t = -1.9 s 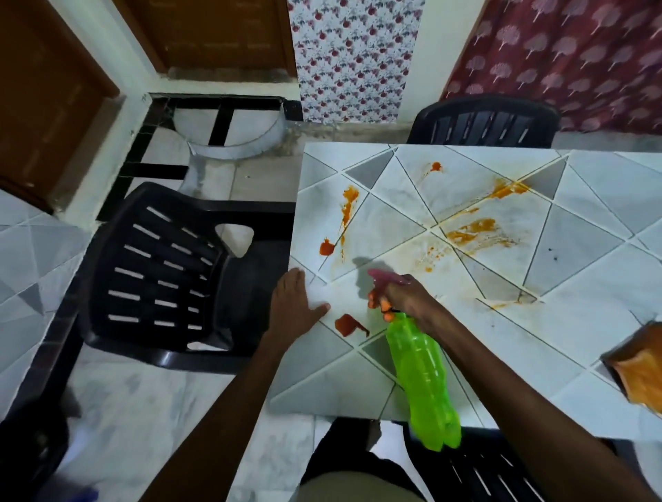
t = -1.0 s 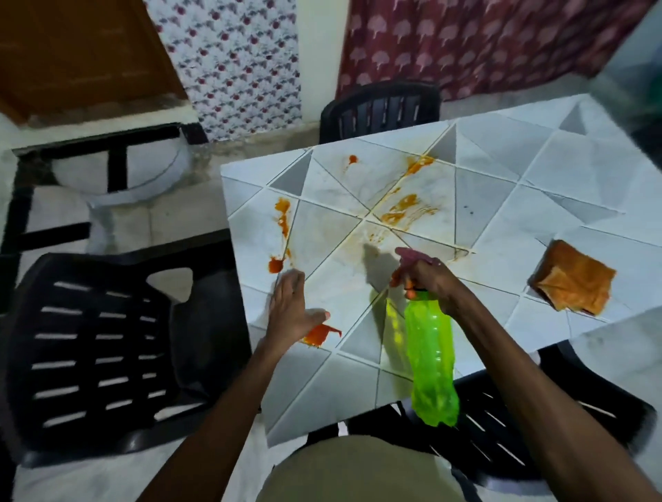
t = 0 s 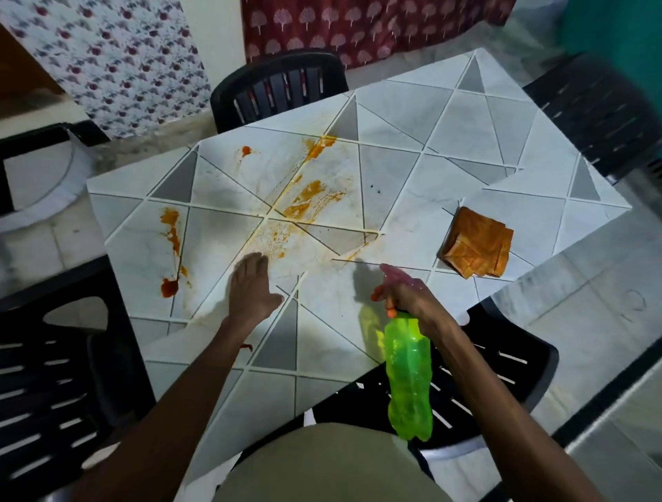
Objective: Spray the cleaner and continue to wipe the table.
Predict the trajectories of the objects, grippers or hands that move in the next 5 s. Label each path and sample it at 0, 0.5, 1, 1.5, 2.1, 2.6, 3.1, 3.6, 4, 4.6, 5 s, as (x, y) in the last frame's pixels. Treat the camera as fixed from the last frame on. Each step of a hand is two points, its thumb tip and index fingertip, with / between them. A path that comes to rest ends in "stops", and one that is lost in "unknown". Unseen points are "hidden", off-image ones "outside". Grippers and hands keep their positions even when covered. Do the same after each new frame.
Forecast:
green spray bottle with pink nozzle: (408, 357) (391, 412) (341, 494) (423, 475) (478, 439) (411, 409) (451, 292) (568, 175) (570, 156) (568, 164) (568, 164)
left hand: (283, 299)/(263, 258) (266, 351)/(232, 317) (229, 454)/(159, 418) (275, 443)/(210, 395) (336, 398)/(290, 341) (315, 383)/(262, 336) (363, 295)/(347, 258) (445, 265)/(428, 223) (444, 275)/(422, 224) (444, 276)/(425, 227) (441, 271)/(424, 227)
right hand: (390, 282)/(380, 269) (352, 360)/(342, 364) (266, 473)/(255, 465) (363, 426)/(361, 411) (452, 383)/(429, 360) (375, 362)/(367, 360) (440, 251)/(462, 201) (599, 132)/(616, 109) (596, 111)/(601, 106) (578, 155)/(614, 142) (492, 227)/(500, 226)

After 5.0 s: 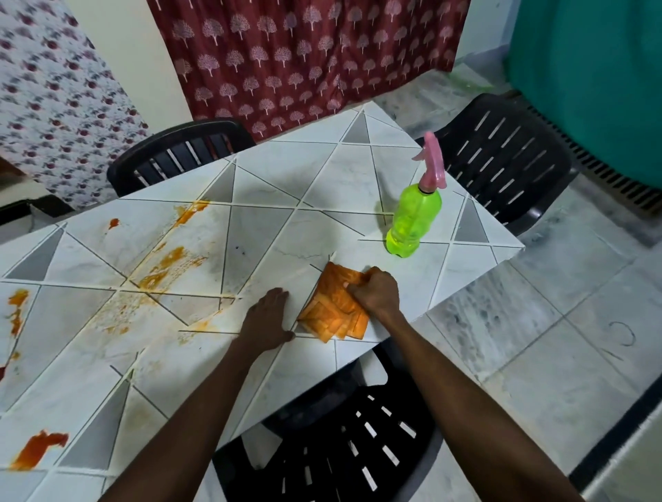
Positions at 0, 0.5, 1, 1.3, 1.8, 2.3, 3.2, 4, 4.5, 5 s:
orange cloth: (335, 303) (310, 300) (122, 350) (96, 351) (124, 354) (128, 352) (56, 342) (7, 311) outside (61, 377)
left hand: (297, 336)/(282, 288) (254, 325)/(248, 308) (114, 342)/(116, 335) (88, 389)/(86, 340) (118, 392)/(109, 352) (89, 362)/(101, 347) (39, 317)/(46, 300) outside outside outside
right hand: (345, 284)/(362, 281) (305, 280)/(316, 275) (126, 338)/(142, 325) (113, 345)/(105, 344) (137, 367)/(169, 342) (155, 339)/(157, 337) (64, 323)/(76, 309) (47, 286)/(35, 287) (52, 249)/(63, 240) (126, 354)/(135, 349)

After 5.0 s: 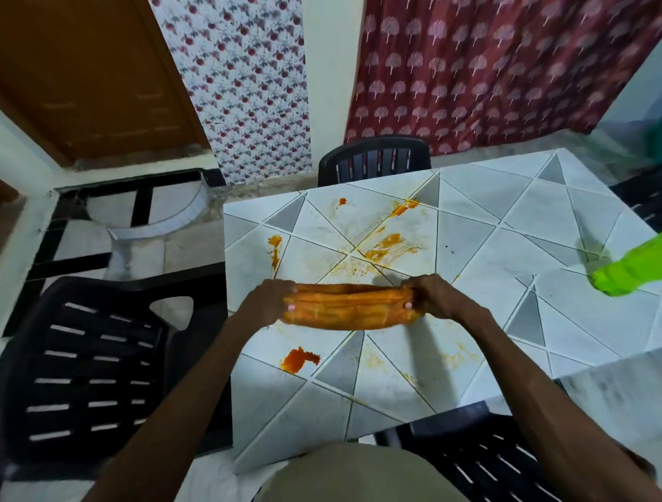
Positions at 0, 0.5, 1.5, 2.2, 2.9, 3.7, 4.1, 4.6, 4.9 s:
orange cloth: (350, 307) (348, 302) (374, 301) (384, 304) (417, 221) (419, 226) (450, 221) (380, 216) (443, 190)
left hand: (297, 307)/(299, 294) (297, 286)/(302, 275) (360, 277)/(350, 267) (370, 298)/(359, 302) (358, 236)/(338, 224) (343, 246)/(333, 228) stops
right hand: (404, 304)/(409, 303) (405, 286)/(401, 275) (393, 293)/(399, 292) (392, 295)/(400, 298) (426, 239)/(426, 229) (409, 225)/(412, 214) (454, 211)/(462, 210) (378, 211)/(375, 207) (447, 183)/(451, 180)

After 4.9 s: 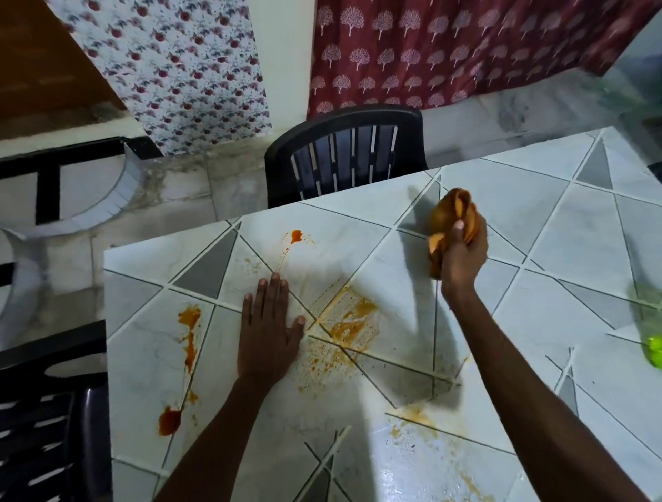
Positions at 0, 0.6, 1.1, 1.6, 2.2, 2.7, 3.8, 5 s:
orange cloth: (451, 230) (356, 283) (357, 297) (358, 311) (367, 332) (523, 418) (401, 394) (461, 450)
left hand: (298, 318)/(280, 283) (298, 318)/(281, 282) (298, 318)/(280, 284) (297, 319)/(280, 285) (299, 320)/(280, 285) (298, 333)/(282, 305) (305, 350)/(290, 317) (309, 362)/(293, 333)
right hand: (458, 222)/(463, 211) (352, 290)/(345, 271) (350, 303)/(344, 284) (347, 319)/(346, 293) (349, 340)/(347, 310) (523, 421)/(533, 395) (386, 418)/(385, 379) (448, 468)/(446, 427)

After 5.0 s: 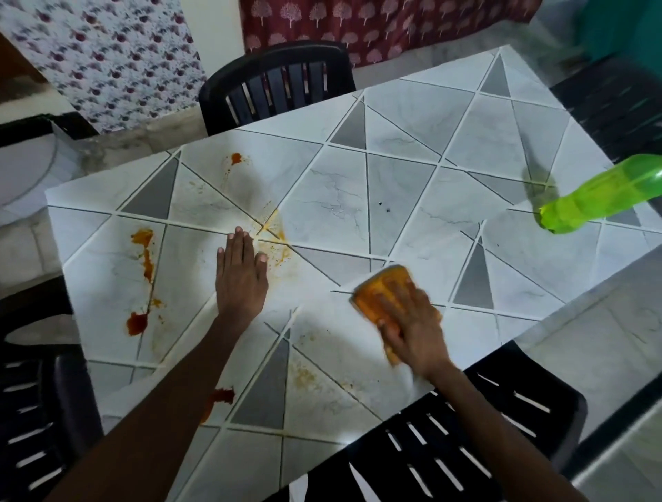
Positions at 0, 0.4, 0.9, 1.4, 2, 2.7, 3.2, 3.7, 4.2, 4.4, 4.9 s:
orange cloth: (391, 303) (364, 323) (458, 287) (435, 283) (379, 375) (377, 289) (342, 268) (303, 250) (281, 237) (272, 172) (274, 154)
left hand: (257, 258)/(242, 240) (286, 299)/(266, 273) (287, 299)/(267, 274) (288, 299)/(267, 275) (288, 299)/(268, 273) (238, 297)/(227, 274) (208, 251)/(191, 227) (207, 249)/(190, 223) stops
right hand: (382, 319)/(379, 290) (351, 341)/(351, 308) (431, 285)/(452, 262) (420, 293)/(425, 268) (367, 397)/(360, 364) (360, 297)/(365, 269) (326, 278)/(330, 251) (291, 266)/(290, 236) (272, 254)/(269, 225) (251, 177)/(260, 152) (253, 155)/(265, 133)

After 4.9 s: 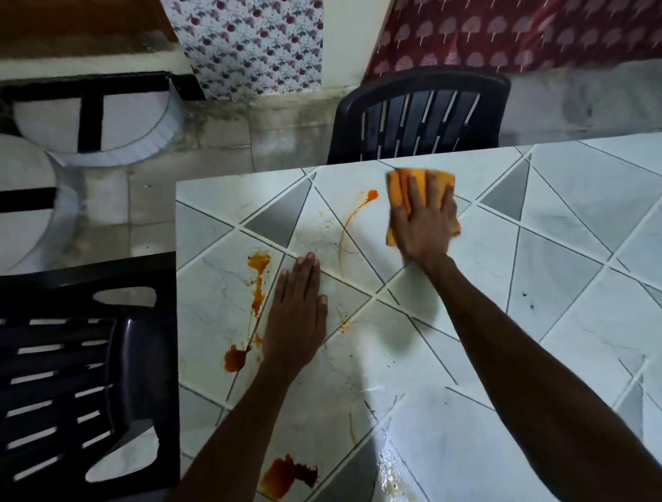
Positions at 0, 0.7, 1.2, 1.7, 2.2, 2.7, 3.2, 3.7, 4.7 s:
orange cloth: (421, 205) (342, 200) (366, 229) (342, 224) (345, 223) (347, 226) (296, 251) (234, 258) (316, 357)
left hand: (321, 295)/(313, 261) (320, 296)/(310, 261) (315, 294)/(309, 264) (237, 290)/(208, 260) (230, 295)/(206, 259) (230, 296)/(205, 259) (228, 316)/(196, 271) (221, 332)/(192, 293) (224, 349)/(201, 321)
right hand: (398, 202)/(415, 177) (329, 213)/(326, 181) (352, 243)/(352, 209) (315, 227)/(327, 194) (322, 227)/(331, 197) (330, 234)/(334, 204) (292, 265)/(280, 236) (236, 280)/(217, 253) (302, 375)/(298, 335)

